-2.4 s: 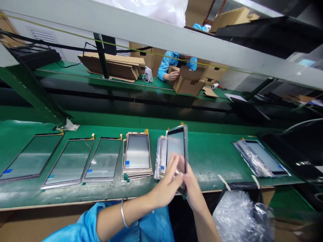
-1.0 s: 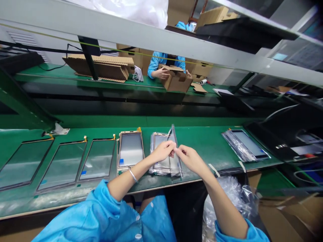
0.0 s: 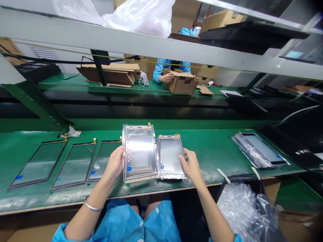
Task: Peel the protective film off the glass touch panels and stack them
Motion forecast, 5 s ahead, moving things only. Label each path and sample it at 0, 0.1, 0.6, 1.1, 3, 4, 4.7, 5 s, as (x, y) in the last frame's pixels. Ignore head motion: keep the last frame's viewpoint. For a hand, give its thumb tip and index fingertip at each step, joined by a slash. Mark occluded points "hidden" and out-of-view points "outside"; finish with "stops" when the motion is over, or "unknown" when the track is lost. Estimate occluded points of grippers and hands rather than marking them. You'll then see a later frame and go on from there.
glass touch panel: (140, 153) (143, 157) (160, 163) (156, 160) (126, 134) (137, 152) stops
clear protective film: (140, 153) (143, 157) (159, 163) (153, 160) outside hidden hidden hidden
left hand: (130, 147)/(129, 151) (130, 150)/(130, 154) (148, 159)/(155, 153) (143, 153)/(148, 149) (130, 141)/(130, 140) (148, 162)/(153, 155) (160, 156)/(161, 152) (160, 138)/(160, 138)
right hand: (179, 155)/(180, 151) (176, 155)/(174, 150) (160, 176)/(160, 162) (152, 186)/(144, 182) outside (164, 176)/(159, 171) (180, 160)/(180, 158) (180, 153)/(179, 154)

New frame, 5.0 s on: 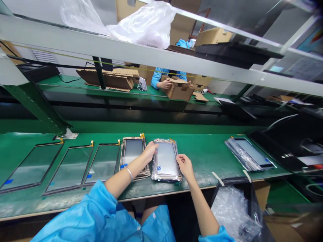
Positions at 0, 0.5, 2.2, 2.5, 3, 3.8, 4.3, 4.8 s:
glass touch panel: (167, 159) (168, 155) (171, 180) (149, 175) (130, 150) (134, 156) stops
clear protective film: (167, 159) (168, 155) (168, 166) (157, 178) outside hidden hidden hidden
left hand: (158, 142)/(158, 142) (166, 155)/(164, 150) (160, 182)/(155, 169) (147, 175)/(143, 162) (132, 147)/(130, 144) (151, 158)/(151, 156) (159, 150)/(156, 150) (162, 138)/(160, 139)
right hand: (177, 156)/(176, 157) (166, 171)/(165, 163) (186, 158)/(185, 158) (179, 169)/(176, 172) outside (190, 173)/(188, 171) (179, 163)/(178, 162) (179, 163)/(178, 162)

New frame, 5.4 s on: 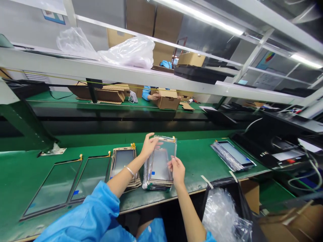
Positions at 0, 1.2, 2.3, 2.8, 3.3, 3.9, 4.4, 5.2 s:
glass touch panel: (163, 159) (157, 168) (141, 180) (119, 153) (123, 167) stops
clear protective film: (163, 159) (164, 162) (148, 179) outside (221, 200) hidden hidden hidden
left hand: (158, 140)/(158, 138) (152, 173)/(150, 164) (136, 182)/(131, 169) (120, 154)/(118, 154) (118, 166)/(110, 155) (152, 175)/(151, 165) (154, 161)/(153, 154) (158, 150)/(155, 158)
right hand: (173, 159)/(171, 157) (183, 157)/(182, 161) (161, 172)/(160, 175) outside (209, 189)/(208, 194) (167, 159)/(170, 166) (168, 153)/(171, 159) (160, 160)/(162, 166)

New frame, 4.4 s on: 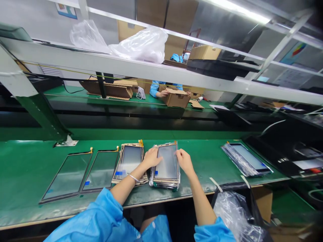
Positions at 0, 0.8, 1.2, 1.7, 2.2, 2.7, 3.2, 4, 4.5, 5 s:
glass touch panel: (166, 163) (167, 163) (177, 164) (178, 163) (161, 162) (154, 159) (158, 178) (159, 191) (134, 153) (129, 163)
clear protective film: (166, 163) (167, 163) (177, 164) (178, 163) (161, 162) (154, 159) (156, 167) (161, 182) outside (228, 210)
left hand: (162, 159)/(161, 152) (166, 148)/(163, 156) (179, 148)/(175, 155) (158, 150)/(154, 153) (149, 148)/(165, 155) (140, 149)/(154, 149) (155, 177)/(155, 171) (147, 188)/(135, 162) (131, 153)/(129, 157) (124, 158)/(118, 147)
right hand: (176, 151)/(180, 158) (169, 159)/(170, 164) (178, 153)/(182, 161) (184, 152)/(186, 158) (151, 161)/(150, 165) (152, 180)/(146, 178) unknown

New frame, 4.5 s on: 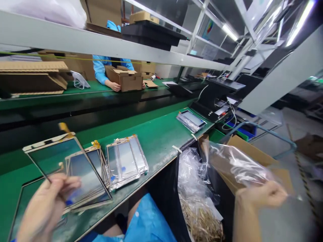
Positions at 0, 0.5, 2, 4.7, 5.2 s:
glass touch panel: (70, 171) (79, 181) stops
glass touch panel: (123, 161) (123, 161) (105, 168) hidden hidden
black-framed glass touch panel: (38, 205) (38, 205) (38, 205) outside outside
clear protective film: (242, 168) (186, 166) hidden hidden hidden
left hand: (67, 173)/(68, 178) (68, 179)/(52, 169) (78, 173)/(98, 160) outside/(12, 228) outside
right hand: (265, 175)/(246, 167) (176, 158)/(179, 162) (106, 203)/(89, 209) unknown

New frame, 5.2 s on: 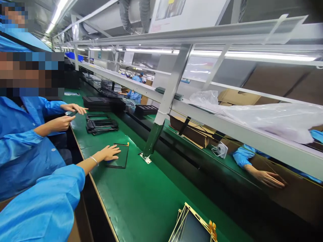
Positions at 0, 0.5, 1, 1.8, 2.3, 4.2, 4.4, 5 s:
black-framed glass touch panel: (117, 155) (127, 156) (127, 156) (127, 156) (127, 156) (127, 156) (127, 156) hidden
left hand: (118, 157)/(121, 152) outside outside outside outside outside outside outside

